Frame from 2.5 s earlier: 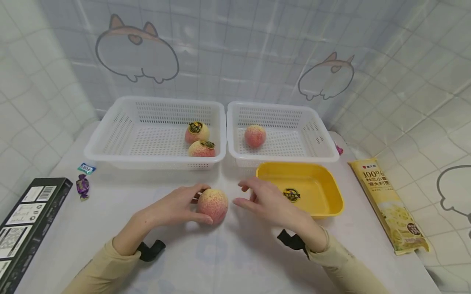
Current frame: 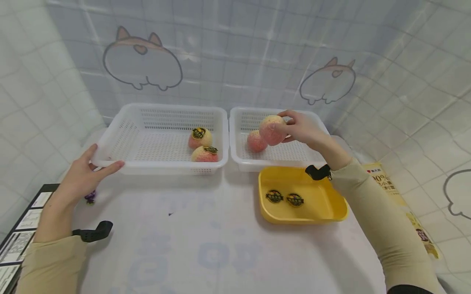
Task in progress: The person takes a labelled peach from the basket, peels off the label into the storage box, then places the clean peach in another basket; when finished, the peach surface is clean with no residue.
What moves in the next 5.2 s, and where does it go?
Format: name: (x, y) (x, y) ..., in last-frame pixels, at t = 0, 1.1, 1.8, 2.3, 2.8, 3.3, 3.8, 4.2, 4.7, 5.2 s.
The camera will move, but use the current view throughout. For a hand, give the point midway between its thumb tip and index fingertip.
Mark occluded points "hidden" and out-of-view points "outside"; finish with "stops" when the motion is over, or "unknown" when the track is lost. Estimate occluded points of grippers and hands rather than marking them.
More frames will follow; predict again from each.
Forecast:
pink and yellow peach: (272, 130) (279, 141) stops
right hand: (268, 122) (270, 137) (273, 137) (275, 127) (257, 128) (212, 145) (196, 146) (197, 159) (191, 158) unknown

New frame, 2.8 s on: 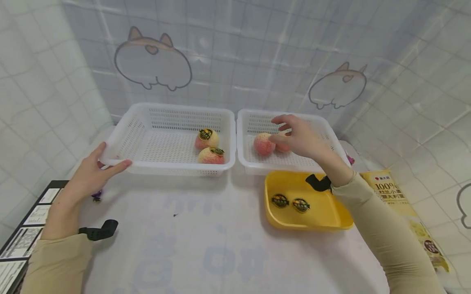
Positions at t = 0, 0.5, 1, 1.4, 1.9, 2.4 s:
right hand: (265, 131) (219, 146) (203, 147) (203, 160) (197, 159) unknown

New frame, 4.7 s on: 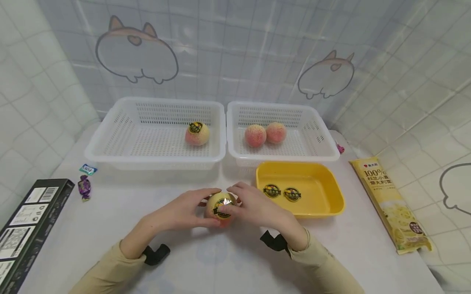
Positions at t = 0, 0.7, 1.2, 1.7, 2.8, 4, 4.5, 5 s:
black and gold label: (224, 207) (225, 203) (227, 203) (226, 203) (303, 183) (313, 194) stops
right hand: (216, 202) (221, 198) (223, 196) (222, 199) (301, 180) (303, 192) (309, 196) (279, 186)

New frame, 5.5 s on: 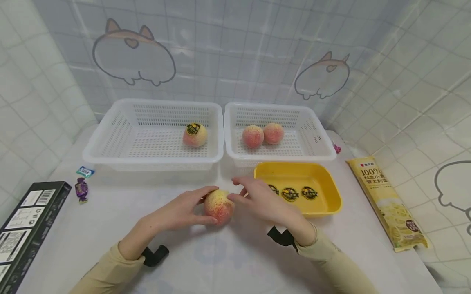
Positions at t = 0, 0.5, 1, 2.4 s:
left hand: (212, 206) (195, 197) (96, 142) unknown
right hand: (223, 191) (213, 201) (210, 211) unknown

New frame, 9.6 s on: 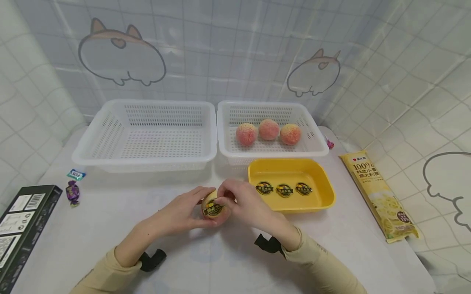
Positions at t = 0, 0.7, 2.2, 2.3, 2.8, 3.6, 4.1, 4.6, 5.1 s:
pink and yellow peach: (216, 207) (216, 207) (217, 208) (217, 209) (216, 209) (214, 207) (213, 211) (213, 213) (237, 158)
black and gold label: (213, 208) (271, 195) (270, 204) stops
left hand: (210, 209) (210, 209) (209, 210) (209, 210) (209, 210) (199, 204) (94, 144) (76, 152) (75, 151)
right hand: (211, 202) (266, 191) (266, 202) (265, 202) (261, 193) (208, 205) (206, 207) (204, 215) (231, 155)

